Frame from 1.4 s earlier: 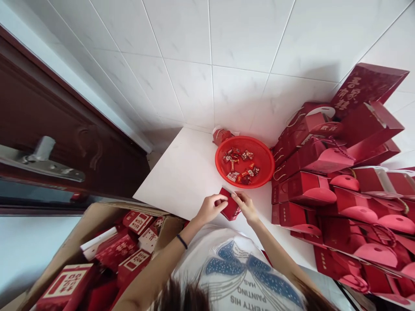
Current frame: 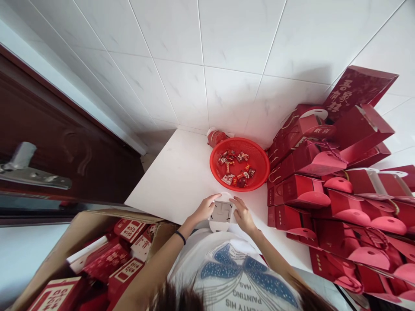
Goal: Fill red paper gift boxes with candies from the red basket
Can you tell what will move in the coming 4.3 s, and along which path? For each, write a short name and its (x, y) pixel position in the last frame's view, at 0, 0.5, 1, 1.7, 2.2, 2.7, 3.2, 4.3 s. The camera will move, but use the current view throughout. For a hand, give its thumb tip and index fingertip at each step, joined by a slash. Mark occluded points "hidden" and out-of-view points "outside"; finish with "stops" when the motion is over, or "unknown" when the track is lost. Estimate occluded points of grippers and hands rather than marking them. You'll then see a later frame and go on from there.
red paper gift box: (221, 213) (215, 200) (215, 198) (214, 199) (214, 202) (213, 202) (214, 202) (215, 205)
handful of wrapped candies: hidden hidden hidden (226, 173) (226, 175) (238, 169) (228, 167) (216, 205)
left hand: (214, 204)/(222, 197) (206, 191)/(209, 189) (204, 188)/(204, 188) (207, 188)/(207, 188) (206, 190)/(207, 190) (204, 186)/(204, 185) (203, 192)/(204, 192) (212, 217)/(211, 192)
right hand: (236, 211)/(228, 202) (234, 198)/(230, 191) (221, 179)/(225, 172) (224, 172)/(226, 167) (222, 174)/(224, 170) (234, 171)/(236, 167) (226, 170)/(226, 163) (214, 199)/(212, 197)

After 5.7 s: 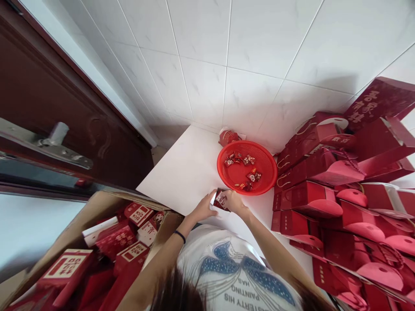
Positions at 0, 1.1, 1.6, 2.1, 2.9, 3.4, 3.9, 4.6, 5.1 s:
red paper gift box: (221, 200) (227, 202) (225, 203) (227, 203) (230, 201) (244, 203) (310, 215) (381, 184) (372, 187)
left hand: (217, 214)/(218, 189) (221, 213)/(226, 202) (222, 204)/(222, 186) (222, 203)/(224, 200) (220, 197)/(222, 190) (256, 198)/(259, 186) (283, 212)/(295, 193) (232, 185)/(228, 180) (231, 184)/(227, 180)
right hand: (225, 200)/(220, 202) (230, 204)/(234, 196) (233, 201)/(232, 202) (235, 200)/(232, 197) (237, 195)/(236, 192) (246, 198)/(244, 188) (357, 198)/(348, 184) outside (388, 174)/(402, 170)

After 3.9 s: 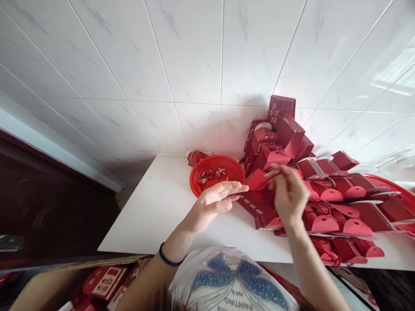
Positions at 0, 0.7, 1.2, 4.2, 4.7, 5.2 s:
red paper gift box: (259, 199) (302, 160) (299, 164) (304, 165) stops
left hand: (233, 203)/(240, 186) (200, 199)/(198, 196) (200, 199)/(198, 197) unknown
right hand: (280, 175)/(273, 167) (321, 144)/(315, 141) (301, 152)/(308, 148) (219, 207)/(217, 204) (215, 218)/(211, 217) (216, 220)/(215, 219)

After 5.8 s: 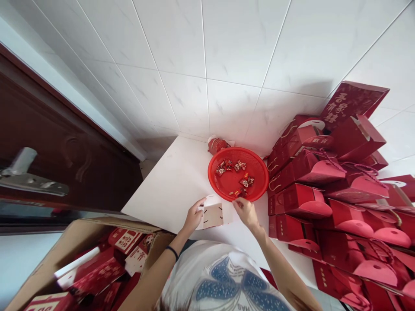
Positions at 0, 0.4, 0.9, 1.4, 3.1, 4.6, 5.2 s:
handful of wrapped candies: (246, 182) (244, 181) (249, 171) (240, 171) (236, 187) (213, 211) (215, 212)
left hand: (201, 214)/(207, 200) (206, 210)/(209, 200) (208, 206)/(208, 201) (210, 207)/(209, 204) (211, 212)/(212, 207) (203, 205)/(208, 198) (206, 200)/(211, 195)
right hand: (234, 202)/(234, 203) (241, 185)/(241, 179) (243, 167)/(244, 166) (237, 175)/(237, 170) (230, 188)/(234, 186) (210, 197)/(213, 197) (213, 195)/(212, 197)

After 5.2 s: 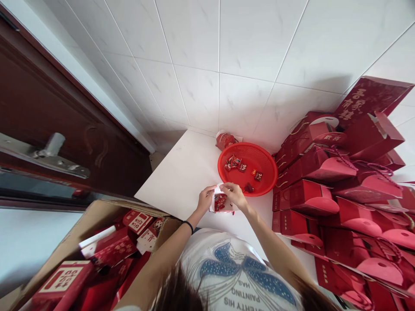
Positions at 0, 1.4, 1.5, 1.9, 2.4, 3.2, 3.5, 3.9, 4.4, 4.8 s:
red gift box with cream label: (222, 201) (219, 207) (219, 207) (221, 208) (219, 205) (226, 206) (233, 205) (251, 202) (278, 207) (273, 212)
left hand: (212, 192)/(217, 187) (209, 207)/(212, 198) (211, 206)/(212, 193) (211, 207)/(218, 202) (215, 208)/(217, 200) (229, 196)/(232, 192) (237, 188)/(242, 185) (257, 209)/(260, 186) (275, 222)/(272, 184) (272, 229)/(269, 193)
right hand: (219, 186)/(218, 188) (227, 212)/(224, 201) (223, 215)/(222, 205) (224, 209)/(223, 205) (225, 202)/(227, 204) (228, 200)/(229, 202) (232, 201)/(237, 205) (266, 196)/(261, 199) (285, 208)/(286, 213) (278, 209)/(275, 210)

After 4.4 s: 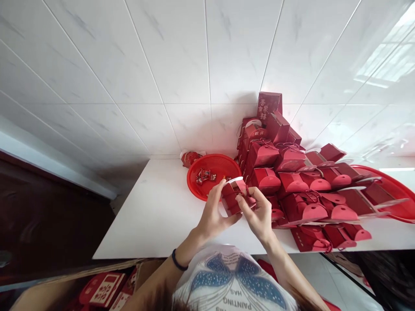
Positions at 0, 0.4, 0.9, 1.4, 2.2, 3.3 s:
red gift box with cream label: (235, 197) (235, 204) (274, 195) (325, 149) (314, 150) (311, 154)
left hand: (239, 212)/(226, 181) (241, 219)/(229, 189) (244, 221)/(235, 186) (242, 220)/(244, 211) (236, 219)/(239, 219) (233, 221)/(237, 220)
right hand: (238, 196)/(242, 199) (237, 199)/(236, 201) (304, 179)/(305, 181) (343, 130)/(346, 128) (325, 133)/(328, 132) (316, 142)/(318, 140)

